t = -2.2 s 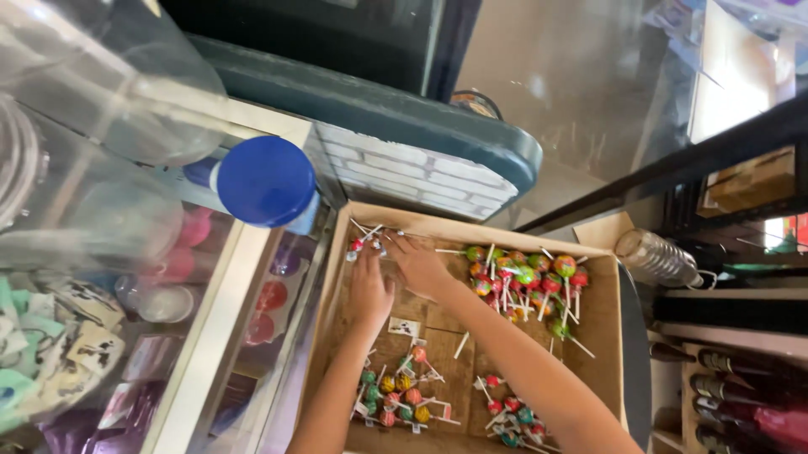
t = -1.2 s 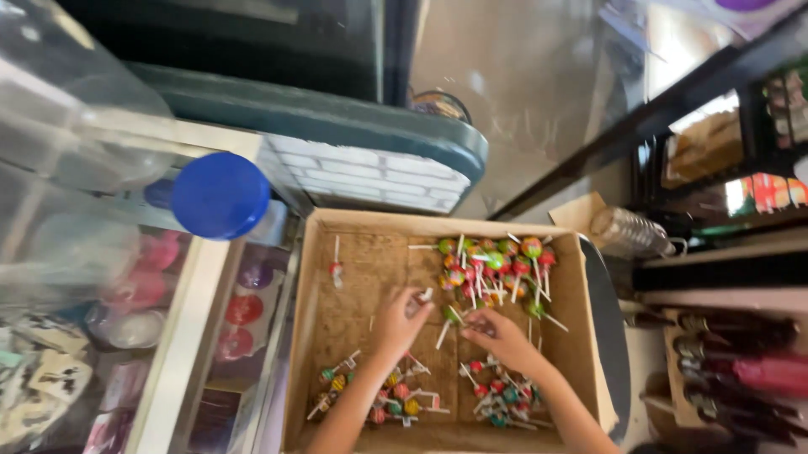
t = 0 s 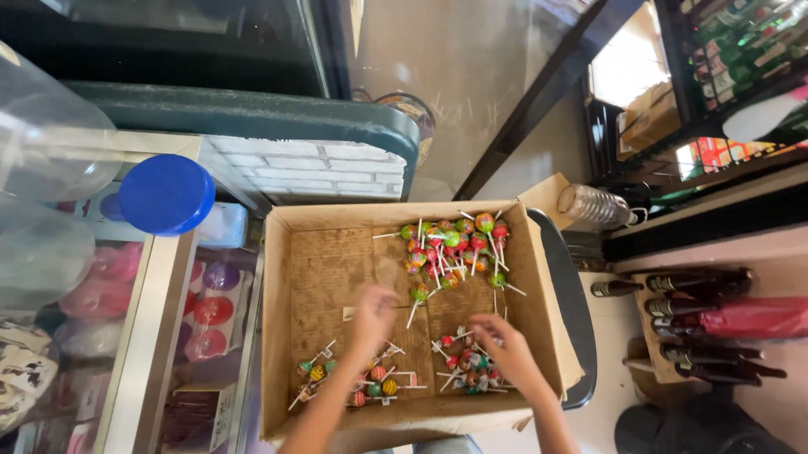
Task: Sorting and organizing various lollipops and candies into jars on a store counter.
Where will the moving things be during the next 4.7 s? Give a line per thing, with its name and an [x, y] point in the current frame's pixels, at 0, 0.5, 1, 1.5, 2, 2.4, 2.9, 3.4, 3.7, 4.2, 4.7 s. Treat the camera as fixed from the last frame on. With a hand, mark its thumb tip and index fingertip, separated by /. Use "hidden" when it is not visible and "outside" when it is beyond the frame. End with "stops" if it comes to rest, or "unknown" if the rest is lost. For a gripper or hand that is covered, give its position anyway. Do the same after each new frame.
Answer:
clear jar of green and white candies: [23, 366] [23, 366] [23, 366] [23, 366] [23, 366] [23, 366] [23, 366] [23, 366] [23, 366] [23, 366] [66, 252]
cow-print candy packet: [350, 313] [350, 313] [341, 307] outside outside outside stops
left hand: [390, 305]/[393, 297] [425, 388]/[424, 368] [297, 425]/[296, 414] outside outside unknown
right hand: [475, 331]/[472, 320] [377, 319]/[377, 302] [340, 319]/[343, 305] outside outside outside outside outside outside outside [86, 246]/[43, 146]

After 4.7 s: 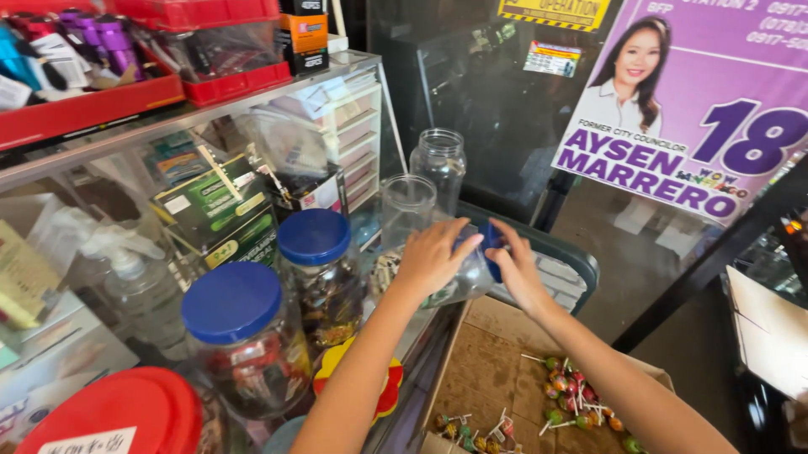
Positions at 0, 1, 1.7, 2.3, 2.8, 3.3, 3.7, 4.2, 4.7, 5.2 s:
clear jar of green and white candies: [423, 271] [406, 274] [408, 273] [407, 265] [408, 270] [409, 273] [415, 276] [410, 268] [402, 263] [398, 267]
larger blue jar lid: [492, 250] [427, 231] [424, 230] [421, 230] [415, 224] [410, 229] [413, 226] [362, 186] [282, 228] [289, 235]
left hand: [477, 242]/[461, 221] [394, 216]/[418, 221] [375, 221]/[396, 222] [367, 227]/[390, 220] [358, 229]/[385, 219] [362, 231]/[391, 223] [387, 244]/[371, 217] [430, 252]/[380, 216] [428, 248]/[385, 214] [391, 246]/[379, 213]
right hand: [488, 255]/[491, 223] [412, 250]/[417, 210] [433, 259]/[402, 209] [430, 261]/[404, 208] [386, 231]/[430, 206] [441, 255]/[381, 212] [371, 237]/[421, 203] [367, 227]/[348, 162] [303, 269]/[282, 194] [368, 393]/[352, 356]

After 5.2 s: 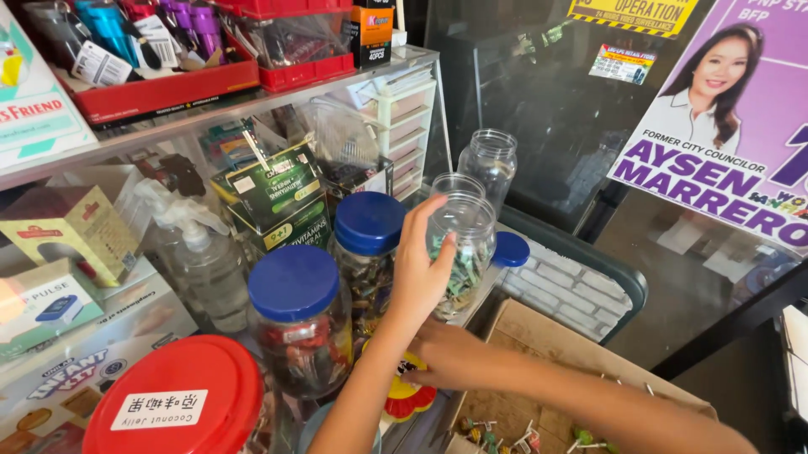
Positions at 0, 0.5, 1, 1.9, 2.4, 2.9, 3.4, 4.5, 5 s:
clear jar of green and white candies: [461, 259] [462, 257] [467, 252] [464, 252] [465, 256] [477, 256] [465, 267] [458, 274] [461, 274]
smaller blue jar lid: [509, 248] [509, 248] [509, 248] [509, 248] [505, 250] [509, 226] [473, 213] [461, 217] [461, 216]
cow-print candy packet: [407, 368] [452, 289] [506, 193] hidden hidden hidden hidden hidden hidden
left hand: [451, 235]/[442, 200] [475, 233]/[450, 182] [492, 232]/[445, 178] [487, 228]/[437, 178] [494, 237]/[436, 192] [496, 245]/[438, 203] [489, 241]/[425, 186] [487, 242]/[416, 193] [487, 243]/[418, 194]
right hand: [410, 383]/[395, 343] [428, 375]/[411, 364] [507, 202]/[508, 193] [462, 229]/[453, 236] [495, 250]/[514, 217] [497, 240]/[513, 212] [471, 237]/[446, 184] [433, 203]/[491, 200] [464, 236]/[470, 188]

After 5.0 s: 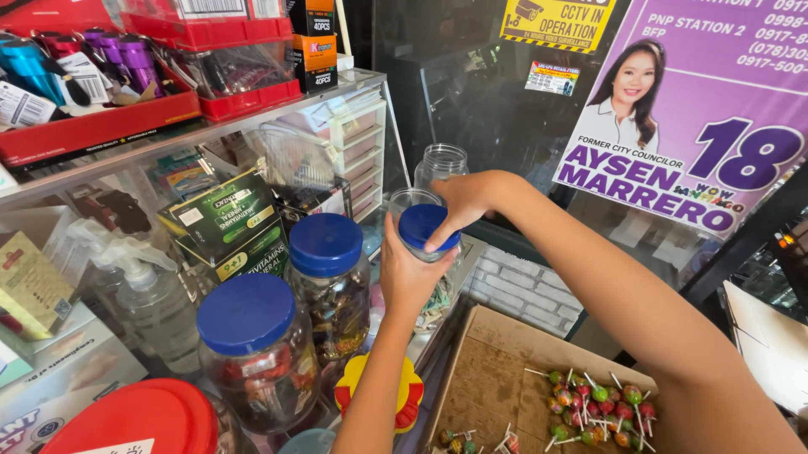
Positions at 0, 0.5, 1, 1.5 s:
right hand: [434, 248]/[436, 204] [421, 231]/[436, 197] [410, 248]/[451, 221] [430, 256]/[413, 209]

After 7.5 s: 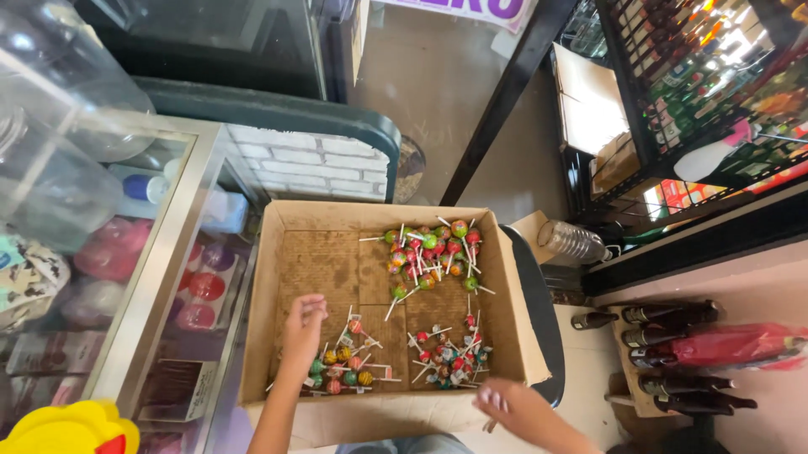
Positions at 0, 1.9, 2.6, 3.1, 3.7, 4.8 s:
empty clear jar with orange label: hidden hidden hidden hidden outside [372, 273]
left hand: [320, 308]/[320, 300] outside unknown
right hand: [474, 406]/[482, 408] outside unknown

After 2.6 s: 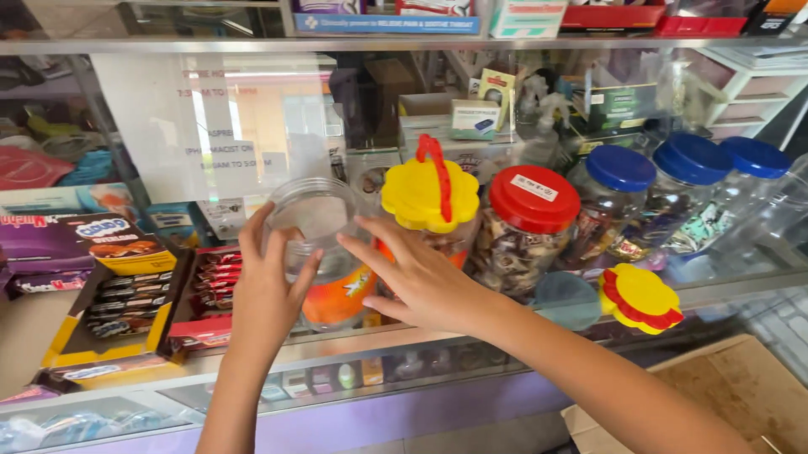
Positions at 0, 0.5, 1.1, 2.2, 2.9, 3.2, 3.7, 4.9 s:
empty clear jar with orange label: [322, 256] [402, 369] outside outside outside outside outside [779, 424]
left hand: [320, 256]/[299, 233] [361, 381]/[347, 341] outside outside outside outside outside [771, 405]/[760, 385]
right hand: [367, 306]/[343, 240] outside/[463, 289] outside outside outside outside outside outside

